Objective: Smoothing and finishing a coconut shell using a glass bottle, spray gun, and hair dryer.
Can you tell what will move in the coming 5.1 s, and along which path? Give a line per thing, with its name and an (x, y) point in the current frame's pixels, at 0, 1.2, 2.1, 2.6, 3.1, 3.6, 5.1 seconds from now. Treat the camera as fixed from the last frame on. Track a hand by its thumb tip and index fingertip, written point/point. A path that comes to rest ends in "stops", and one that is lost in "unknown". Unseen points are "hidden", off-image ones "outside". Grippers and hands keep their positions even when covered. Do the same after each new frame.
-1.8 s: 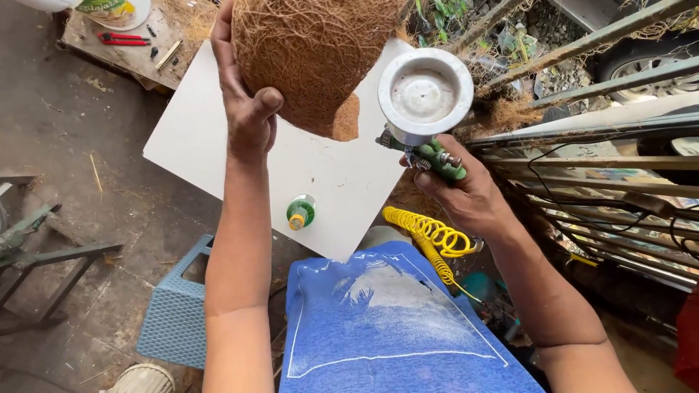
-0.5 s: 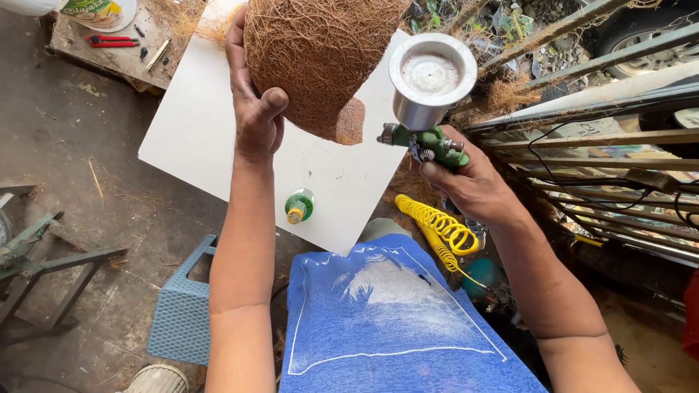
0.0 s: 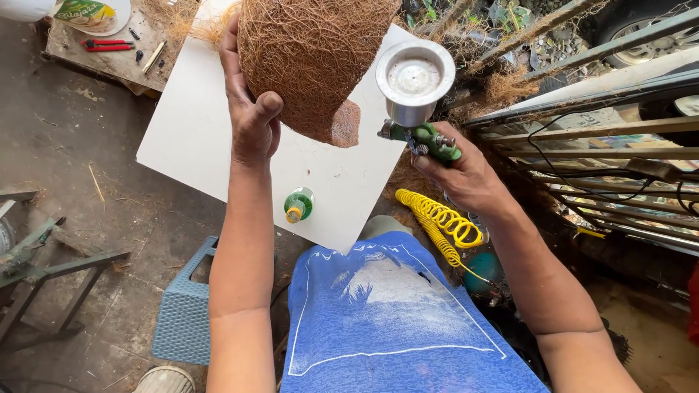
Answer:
brown fibrous coconut shell: (308, 63) (285, 63) (258, 55) (291, 71) (298, 76) (300, 77) (334, 82)
green spray gun with metal cup: (415, 118) (421, 102) (389, 108) (446, 84) (403, 136) (395, 132) (438, 105)
left hand: (274, 99)/(237, 17) (239, 72)/(259, 83) (298, 141)/(174, 77) (236, 103)/(294, 100) (254, 102)/(303, 103) (259, 100)/(301, 104) (271, 91)/(302, 76)
right hand: (417, 160)/(414, 144) (406, 140)/(409, 123) (397, 146)/(388, 136) (421, 122)/(413, 106) (387, 170)/(389, 145) (390, 168)/(393, 145) (425, 145)/(426, 122)

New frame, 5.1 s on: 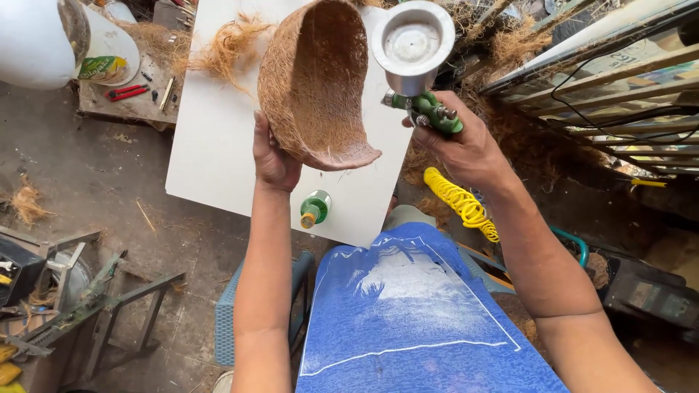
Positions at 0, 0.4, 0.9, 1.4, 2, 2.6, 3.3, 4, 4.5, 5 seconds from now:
brown fibrous coconut shell: (315, 87) (332, 94) (333, 90) (322, 85) (314, 91) (313, 105) (326, 91) (353, 79) (360, 118) (361, 118)
green spray gun with metal cup: (415, 90) (434, 70) (428, 115) (428, 92) (417, 124) (396, 152) (454, 100) outside outside outside
left hand: (255, 110)/(283, 88) (274, 103)/(311, 97) (282, 93)/(311, 93) (283, 94)/(275, 70) (279, 123)/(270, 69) (269, 131)/(275, 90) (273, 107)/(293, 88) (302, 115)/(332, 90) (301, 162)/(330, 131) (295, 170)/(327, 133)
right hand: (410, 133)/(407, 110) (425, 117)/(428, 102) (421, 146)/(413, 122) (429, 134)/(433, 119) (424, 167)/(423, 150) (410, 189)/(409, 170) (446, 138)/(452, 121) outside unknown

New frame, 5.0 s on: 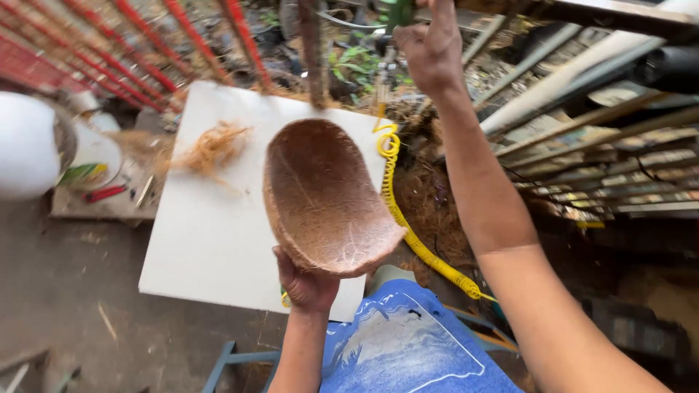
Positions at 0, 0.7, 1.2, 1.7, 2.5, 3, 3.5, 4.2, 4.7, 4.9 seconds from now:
brown fibrous coconut shell: (330, 199) (407, 214) (399, 213) (284, 218) (226, 278) (222, 290) (212, 328) (260, 363) (257, 358) (239, 348)
green spray gun with metal cup: (395, 15) outside outside hidden hidden hidden hidden hidden hidden hidden
black hair dryer: (671, 68) hidden hidden (505, 158) (245, 297) (231, 340) outside outside outside outside
left hand: (276, 249)/(302, 213) (352, 242)/(371, 221) (345, 247)/(362, 225) (244, 269)/(255, 220) (167, 313)/(192, 273) (160, 325)/(182, 286) (151, 371)/(180, 319) outside/(239, 358) outside/(241, 354) outside/(219, 345)

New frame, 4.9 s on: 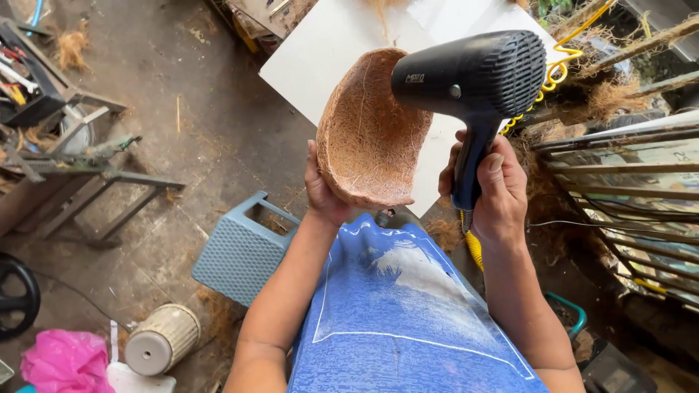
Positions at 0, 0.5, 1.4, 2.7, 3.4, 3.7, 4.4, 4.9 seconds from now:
brown fibrous coconut shell: (371, 131) (323, 108) (308, 109) (298, 92) (302, 102) (301, 107) (306, 104) (311, 114)
black hair dryer: (472, 82) (362, 102) (367, 117) (353, 135) (353, 119) (346, 127) (361, 125) (370, 110)
left hand: (311, 137)/(349, 122) (262, 100)/(303, 89) (269, 85)/(293, 79) (266, 70)/(265, 68) (245, 100)/(272, 92) (243, 107)/(268, 99) (246, 105)/(269, 95) (262, 105)/(281, 91)
right hand: (496, 159)/(461, 136) (398, 149)/(371, 155) (392, 161)/(375, 167) (383, 177)/(373, 181) (388, 157)/(364, 165) (384, 162)/(359, 171) (396, 164)/(374, 173) (405, 156)/(375, 160)

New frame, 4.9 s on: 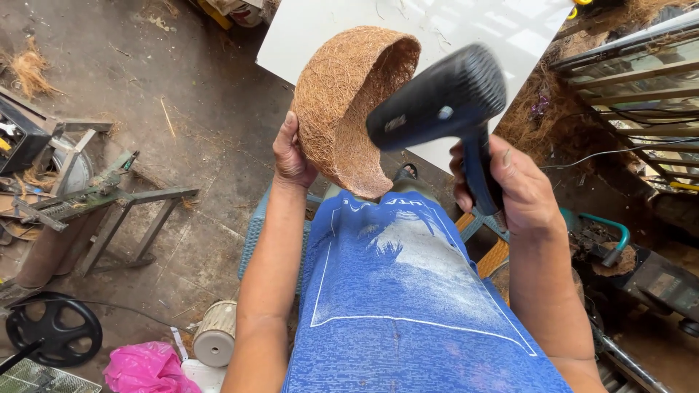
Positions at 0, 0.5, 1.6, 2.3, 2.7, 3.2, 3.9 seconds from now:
brown fibrous coconut shell: (349, 109) (368, 111) (334, 97) (336, 87) (343, 88) (340, 85) (311, 76)
black hair dryer: (442, 104) (531, 54) (436, 127) (453, 105) (500, 48) (467, 50) (432, 73)
left hand: (296, 113)/(309, 90) (306, 120)/(332, 106) (278, 110)/(326, 115) (280, 104)/(337, 106) (282, 105)/(333, 106) (277, 95)/(312, 100) (293, 96)/(255, 67)
right hand: (498, 151)/(455, 158) (556, 129)/(507, 115) (475, 195)/(452, 174) (488, 175)/(451, 154) (520, 135)/(478, 113) (505, 125)/(462, 113) (480, 140)/(442, 134)

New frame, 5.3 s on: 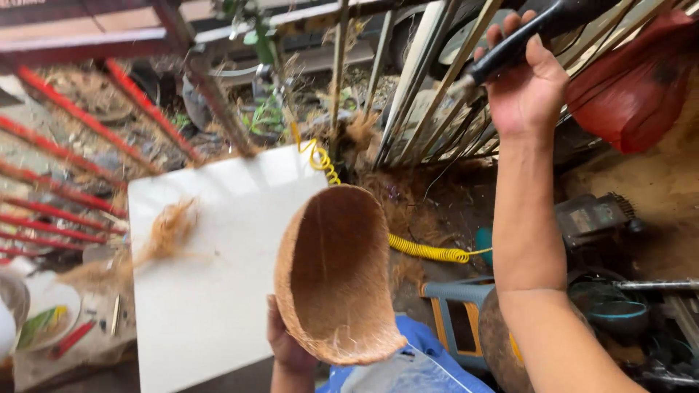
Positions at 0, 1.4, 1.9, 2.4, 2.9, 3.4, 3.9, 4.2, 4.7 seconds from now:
brown fibrous coconut shell: (336, 275) (413, 194) (337, 176) (242, 242) outside outside outside outside outside
left hand: (271, 298)/(303, 272) (358, 203)/(389, 187) (300, 218)/(319, 194) (218, 304)/(239, 262) outside outside outside outside outside
right hand: (533, 39)/(531, 18) (651, 70)/(660, 54) unknown

